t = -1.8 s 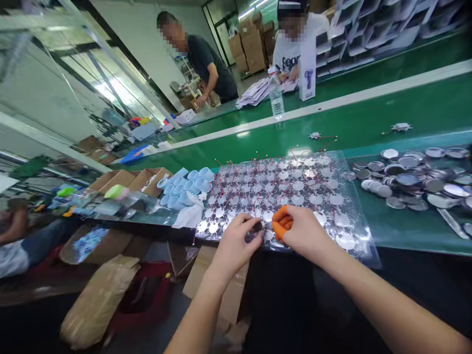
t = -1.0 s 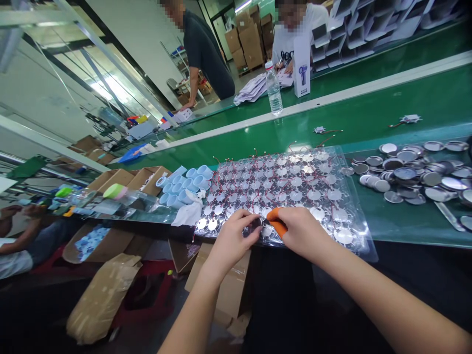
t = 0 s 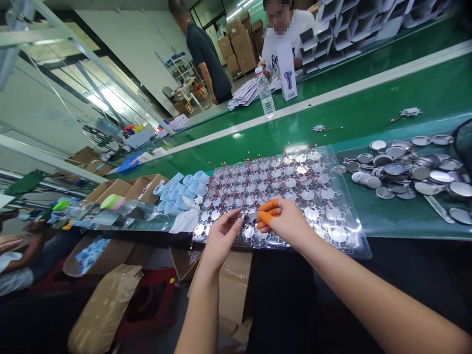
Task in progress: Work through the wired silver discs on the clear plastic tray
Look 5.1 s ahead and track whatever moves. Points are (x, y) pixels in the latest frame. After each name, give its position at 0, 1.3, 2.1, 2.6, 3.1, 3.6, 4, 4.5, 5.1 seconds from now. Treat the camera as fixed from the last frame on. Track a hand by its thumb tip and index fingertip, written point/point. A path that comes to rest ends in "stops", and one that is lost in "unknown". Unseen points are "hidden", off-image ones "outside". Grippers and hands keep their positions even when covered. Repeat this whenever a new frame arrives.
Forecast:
round silver metal cap: (243, 214) (252, 220) (232, 207) (243, 214) (249, 218) (237, 210) (260, 199) hidden hidden
left hand: (242, 221)/(241, 210) (248, 226)/(256, 216) (231, 212)/(232, 203) (246, 220)/(245, 209) (247, 222)/(251, 216) (237, 212)/(235, 205) (256, 202)/(258, 191) (360, 150)/(374, 142) (234, 211)/(250, 205)
right hand: (258, 215)/(261, 212) (263, 224)/(260, 219) (265, 213)/(266, 206) (256, 216)/(258, 211) (262, 221)/(258, 218) (262, 220)/(259, 218) (275, 204)/(272, 200) unknown

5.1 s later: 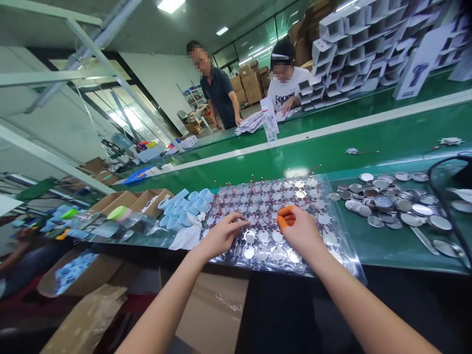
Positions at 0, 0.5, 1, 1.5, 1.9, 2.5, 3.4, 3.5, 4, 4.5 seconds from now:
silver disc with red wires: hidden hidden (249, 228) (259, 235) (271, 208) (272, 211) (266, 165) (262, 165) (267, 174) (267, 174)
left hand: (236, 230)/(251, 225) (251, 213)/(251, 217) (243, 194)/(239, 200) (241, 190)/(239, 196) (263, 218)/(263, 200) (265, 221)/(267, 207) (271, 168)/(265, 164) (270, 169)/(263, 164) (216, 208)/(216, 200) (215, 247)/(211, 234)
right hand: (280, 220)/(278, 217) (283, 222)/(278, 219) (267, 232)/(262, 205) (261, 247)/(252, 216) (273, 209)/(268, 219) (272, 209)/(270, 228) (290, 217)/(287, 213) (286, 220)/(285, 214) (285, 218)/(284, 218) (286, 216)/(286, 214)

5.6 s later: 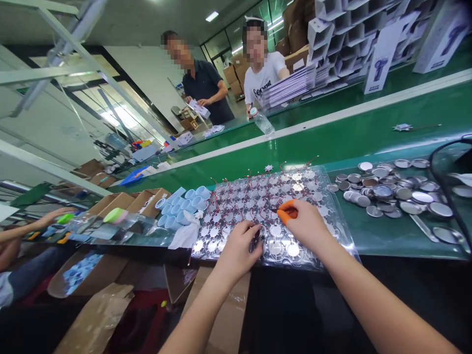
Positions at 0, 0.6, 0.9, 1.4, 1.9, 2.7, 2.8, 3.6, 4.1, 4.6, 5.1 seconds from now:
round silver metal cap: (256, 239) (252, 241) (251, 244) (253, 246) (254, 247) (248, 247) (250, 233) (251, 236) (254, 237) (257, 234) (251, 245)
left hand: (258, 242)/(263, 226) (257, 242)/(263, 231) (256, 243)/(262, 232) (257, 243)/(263, 233) (256, 244)/(264, 234) (250, 247)/(269, 233) (251, 244)/(260, 228) (255, 242)/(253, 228) (258, 241)/(258, 226) (258, 237)/(260, 227) (256, 247)/(258, 233)
right hand: (282, 214)/(280, 211) (281, 217)/(278, 214) (282, 218)/(279, 215) (282, 219)/(279, 215) (282, 219)/(279, 216) (284, 215)/(281, 212) (282, 214)/(280, 212) (264, 231)/(265, 228) (269, 234)/(268, 229) (273, 235)/(271, 230) (273, 231)/(271, 229)

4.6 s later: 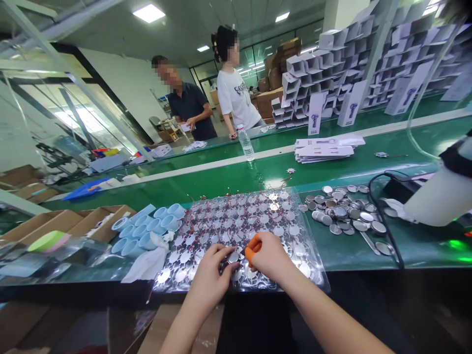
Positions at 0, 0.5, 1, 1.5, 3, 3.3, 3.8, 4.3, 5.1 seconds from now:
round silver metal cap: (233, 258) (226, 270) (227, 278) (227, 249) (232, 247) (226, 244) (239, 224) hidden hidden
left hand: (234, 260)/(236, 249) (232, 272)/(235, 256) (222, 284)/(234, 267) (228, 254)/(234, 244) (229, 254)/(236, 244) (225, 249)/(229, 241) (245, 232)/(245, 214) (327, 200)/(336, 183) (230, 238)/(232, 226)
right hand: (250, 258)/(248, 252) (250, 253)/(248, 251) (252, 249)/(252, 246) (246, 252)/(245, 247) (244, 250)/(242, 249) (244, 251)/(243, 248) (251, 231)/(250, 228) (254, 223)/(253, 223) (257, 217)/(262, 217)

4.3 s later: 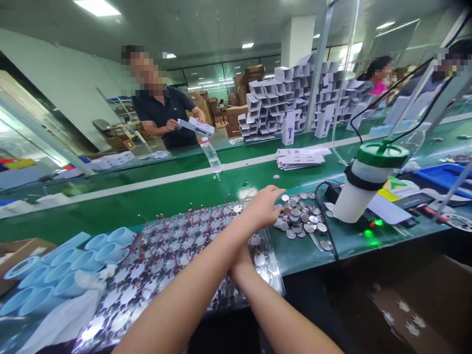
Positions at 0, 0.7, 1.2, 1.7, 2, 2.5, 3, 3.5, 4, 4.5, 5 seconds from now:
small dark pry tool: hidden (212, 246) (211, 246) (210, 246) (210, 246) (209, 245) (206, 252) (205, 254) (212, 249) stops
round silver metal cap: hidden (186, 257) (150, 267) (105, 279) outside (97, 327) (156, 310) (173, 294) (184, 294) (190, 289) (191, 289)
left hand: (281, 210)/(287, 194) (190, 260)/(193, 247) unknown
right hand: (216, 240)/(215, 240) (218, 234)/(225, 233) (451, 277)/(446, 272) (234, 228)/(234, 229) (213, 249)/(219, 243) (211, 253)/(218, 245) (209, 256)/(215, 250) (209, 258)/(212, 253) (215, 255)/(217, 248) stops

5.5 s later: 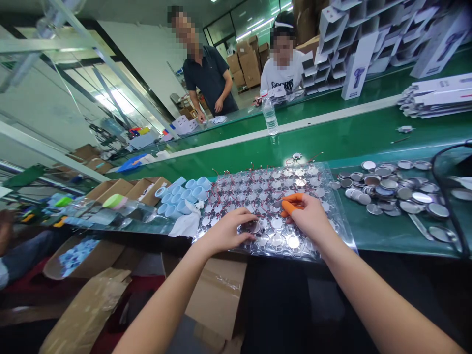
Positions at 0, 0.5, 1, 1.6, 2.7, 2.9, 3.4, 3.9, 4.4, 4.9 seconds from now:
small dark pry tool: (280, 202) (265, 209) (264, 212) (266, 210) (268, 212) (269, 208) (263, 208) (261, 211) (261, 212) (261, 215)
round silver metal cap: (251, 227) (252, 219) (256, 217) (260, 218) (248, 218) (244, 218) (251, 218) stops
left hand: (253, 236)/(262, 224) (257, 229)/(253, 204) (259, 228)/(257, 207) (261, 228)/(261, 207) (248, 225)/(249, 212) (243, 222)/(242, 207) (247, 220)/(245, 206) (250, 222)/(249, 208) stops
right hand: (282, 206)/(284, 202) (268, 211)/(269, 209) (267, 213)/(269, 211) (269, 214)/(271, 209) (272, 216)/(272, 212) (272, 212)/(273, 207) (269, 212)/(269, 207) stops

